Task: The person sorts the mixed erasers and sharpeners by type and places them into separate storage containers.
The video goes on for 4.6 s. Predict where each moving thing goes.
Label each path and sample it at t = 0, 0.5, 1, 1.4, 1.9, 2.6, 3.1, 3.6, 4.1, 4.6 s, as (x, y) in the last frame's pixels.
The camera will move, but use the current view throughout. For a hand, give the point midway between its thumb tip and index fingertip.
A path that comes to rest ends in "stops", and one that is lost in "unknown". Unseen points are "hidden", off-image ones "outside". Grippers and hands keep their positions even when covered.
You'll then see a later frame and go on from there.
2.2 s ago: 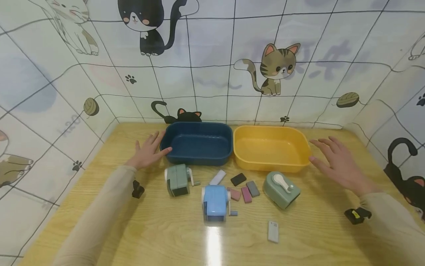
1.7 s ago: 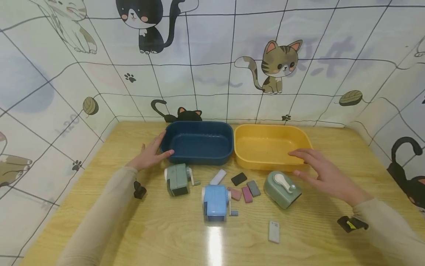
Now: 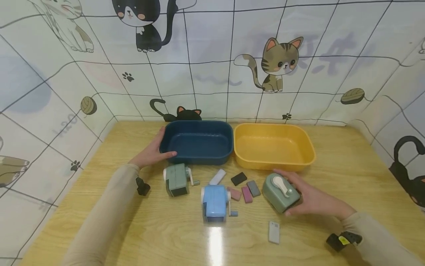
green pencil sharpener with white crank: (281, 193) (280, 194) (279, 191) (279, 190) (279, 184) (276, 162) (272, 149) (262, 144) (260, 142) (256, 143)
right hand: (281, 191) (280, 192) (279, 189) (278, 188) (278, 183) (275, 158) (271, 144) (260, 140) (257, 138) (254, 140)

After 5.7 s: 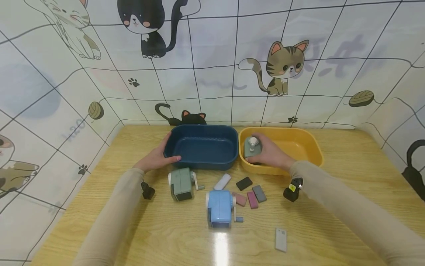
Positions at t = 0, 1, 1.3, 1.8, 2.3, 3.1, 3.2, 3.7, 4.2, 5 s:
right hand: (252, 147) (253, 145) (253, 143) (249, 145) (243, 152) (236, 171) (235, 174) (227, 187) (221, 200) (218, 209)

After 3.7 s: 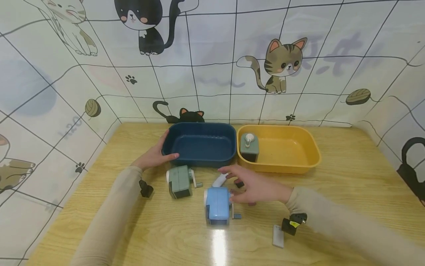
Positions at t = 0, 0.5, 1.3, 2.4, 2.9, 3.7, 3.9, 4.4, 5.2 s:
blue pencil sharpener: (218, 205) (218, 205) (218, 206) (219, 202) (221, 193) (229, 187) (232, 185) (237, 183) (246, 177)
right hand: (226, 185) (219, 198) (216, 206) (217, 200) (219, 193) (227, 186) (230, 184) (235, 182) (245, 175)

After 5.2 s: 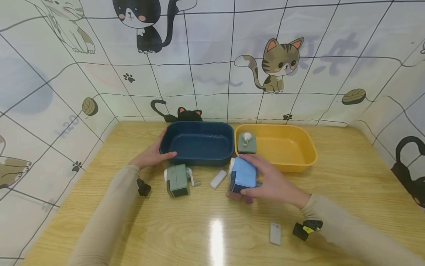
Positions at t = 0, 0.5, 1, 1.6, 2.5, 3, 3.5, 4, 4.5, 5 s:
blue pencil sharpener: (244, 175) (249, 171) (255, 166) (263, 157) (271, 148) (271, 146) (269, 148) stops
right hand: (243, 173) (249, 169) (255, 165) (265, 154) (272, 145) (271, 143) (269, 147) (267, 148) (266, 147) (266, 145)

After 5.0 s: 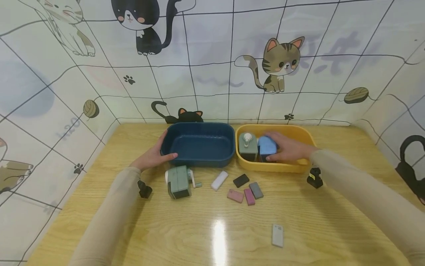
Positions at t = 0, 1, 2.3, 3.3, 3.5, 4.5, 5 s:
right hand: (267, 145) (279, 140) (276, 142) (264, 146) (260, 150) (241, 166) (234, 174)

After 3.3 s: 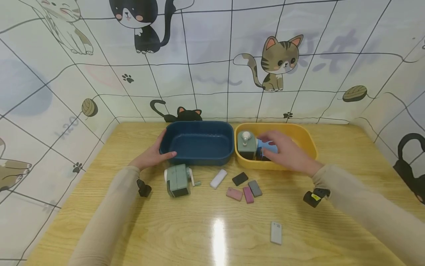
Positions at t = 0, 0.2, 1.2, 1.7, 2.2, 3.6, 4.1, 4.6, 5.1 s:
green pencil sharpener with green-tipped crank: (177, 180) (177, 180) (177, 180) (177, 180) (177, 180) (177, 182) (177, 183) (182, 189) (196, 189)
right hand: (263, 145) (259, 148) (240, 164) (233, 172) (221, 179) (178, 180) (177, 182) (182, 188) (194, 189)

